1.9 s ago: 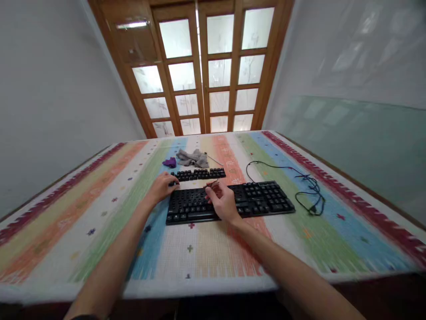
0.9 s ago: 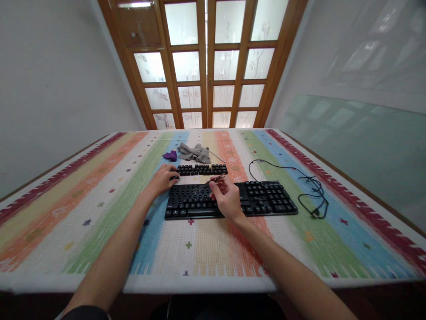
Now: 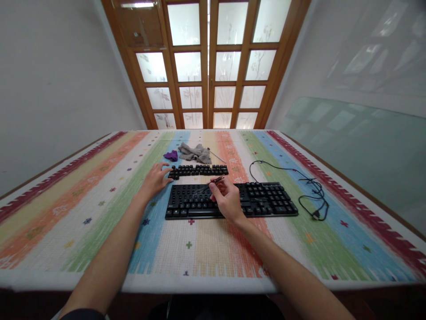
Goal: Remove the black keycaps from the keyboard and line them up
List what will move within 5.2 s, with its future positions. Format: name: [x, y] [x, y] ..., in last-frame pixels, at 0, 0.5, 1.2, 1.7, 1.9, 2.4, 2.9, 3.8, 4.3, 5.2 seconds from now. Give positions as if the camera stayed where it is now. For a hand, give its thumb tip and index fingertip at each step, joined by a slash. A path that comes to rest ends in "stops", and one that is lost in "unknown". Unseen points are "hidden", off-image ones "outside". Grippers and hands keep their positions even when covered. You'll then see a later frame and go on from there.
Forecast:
keycap puller: [216, 180] [204, 185] [201, 187] [200, 188] [201, 187] [201, 187] [201, 187] [198, 186] [193, 185] [183, 188]
left hand: [171, 179]/[173, 173] [171, 179]/[171, 172] [177, 179]/[180, 177] [177, 179]/[179, 177] [177, 179]/[179, 177] [177, 179]/[180, 176] [177, 179]/[180, 177] [175, 181]/[176, 172] [175, 180]/[173, 171] [180, 182]/[177, 186]
right hand: [210, 183]/[211, 183] [199, 190]/[199, 192] [195, 193]/[196, 193] [195, 193]/[195, 193] [195, 193]/[196, 193] [196, 193]/[196, 192] [195, 193]/[196, 194] [195, 193]/[195, 193] [191, 190]/[192, 191] [183, 195]/[183, 196]

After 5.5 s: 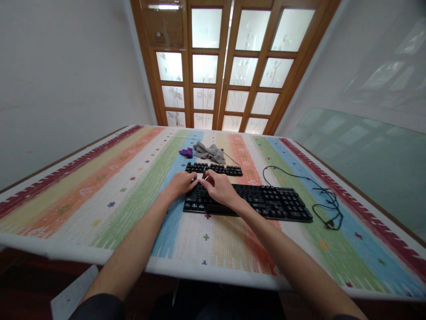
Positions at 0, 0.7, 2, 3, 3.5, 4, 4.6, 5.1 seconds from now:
keycap puller: [204, 177] [214, 173] [237, 180] [236, 179] [235, 180] [234, 180] [234, 180] [227, 182]
black keycap: hidden [210, 182] [218, 186] [194, 174] stops
left hand: [197, 181]/[194, 181] [197, 182]/[201, 180] [220, 193]/[218, 187] [198, 176]/[198, 177] [196, 176]/[197, 177] [197, 175]/[199, 174] stops
right hand: [201, 181]/[202, 183] [209, 173]/[212, 175] [238, 180]/[236, 180] [238, 178]/[236, 178] [237, 178]/[235, 179] [236, 179]/[234, 180] [235, 180]/[233, 180] [223, 186]/[222, 187]

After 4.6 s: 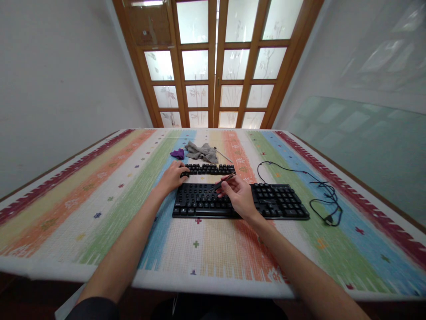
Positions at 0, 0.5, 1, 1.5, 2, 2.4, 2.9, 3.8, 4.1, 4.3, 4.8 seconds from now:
keycap puller: [222, 182] [215, 184] [212, 185] [195, 183] [205, 176] [218, 176] [219, 178] stops
black keycap: hidden hidden hidden hidden [202, 187] [213, 186] [215, 188] [210, 188] [205, 187] stops
left hand: [186, 177]/[190, 174] [185, 177]/[188, 175] [184, 179]/[182, 181] [185, 182]/[183, 185] [185, 181]/[177, 182] [178, 178]/[172, 178] [179, 178]/[174, 178] [184, 184]/[190, 176] [205, 192]/[207, 180] [205, 197]/[207, 186] [207, 193]/[206, 189]
right hand: [221, 182]/[222, 182] [210, 189]/[210, 190] [208, 190]/[209, 190] [195, 190]/[195, 190] [200, 176]/[203, 179] [215, 173]/[218, 177] [218, 175]/[219, 178] [219, 178]/[219, 177] stops

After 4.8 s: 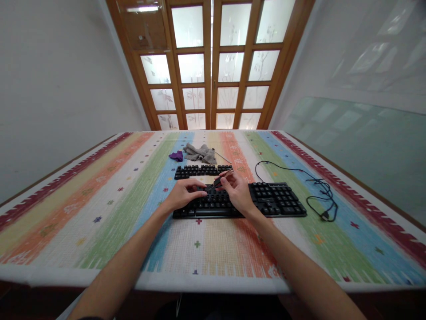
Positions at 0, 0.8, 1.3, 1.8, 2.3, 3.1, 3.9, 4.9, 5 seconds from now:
black keycap: [205, 189] [188, 180] [188, 178] stops
left hand: [207, 194]/[205, 189] [192, 182]/[195, 179] [192, 182]/[193, 182] [193, 180]/[194, 181] [193, 181]/[196, 179] [192, 179]/[192, 178] [184, 181]/[179, 170] [182, 180]/[176, 172] [182, 181]/[176, 172]
right hand: [221, 177]/[221, 177] [219, 179]/[219, 179] [216, 180]/[217, 182] [215, 181]/[216, 183] [214, 182]/[215, 182] [214, 182]/[215, 182] [215, 182]/[216, 182] [211, 188]/[212, 189] [210, 188]/[212, 189]

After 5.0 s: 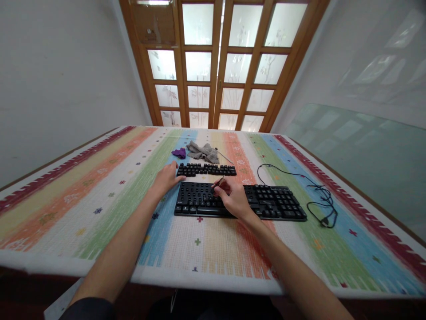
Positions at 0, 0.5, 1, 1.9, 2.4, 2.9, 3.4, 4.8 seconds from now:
keycap puller: [218, 182] [207, 182] [209, 176] [226, 179] [226, 180] [228, 179] stops
black keycap: hidden hidden [205, 187] [216, 192] [214, 193] [213, 190] [210, 177] [200, 173]
left hand: [184, 178]/[179, 169] [201, 183]/[198, 184] [202, 190]/[201, 188] [214, 198]/[213, 196] [212, 200]/[210, 197] [213, 196]/[211, 192] [205, 180]/[206, 174] [198, 175]/[199, 177]
right hand: [213, 187]/[216, 188] [206, 189]/[206, 189] [205, 176]/[208, 179] [225, 181]/[225, 180] stops

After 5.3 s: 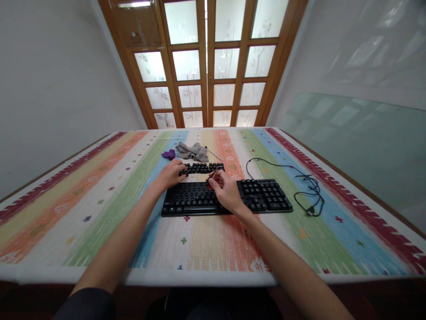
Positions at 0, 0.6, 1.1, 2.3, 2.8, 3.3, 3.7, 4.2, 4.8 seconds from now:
keycap puller: [211, 176] [206, 180] [199, 177] [212, 176] stops
black keycap: hidden hidden [196, 189] [200, 184] [189, 172] [189, 177] [187, 176] stops
left hand: [184, 175]/[187, 174] [188, 185]/[184, 188] [189, 186]/[184, 190] [201, 189]/[199, 186] [191, 175]/[187, 171] [194, 180]/[194, 180] [192, 181]/[193, 181] [191, 176]/[191, 178] [189, 176]/[189, 176]
right hand: [207, 179]/[210, 179] [202, 186]/[204, 186] [195, 182]/[196, 183] [212, 173]/[213, 173] [212, 172]/[214, 173] [212, 174]/[213, 174] stops

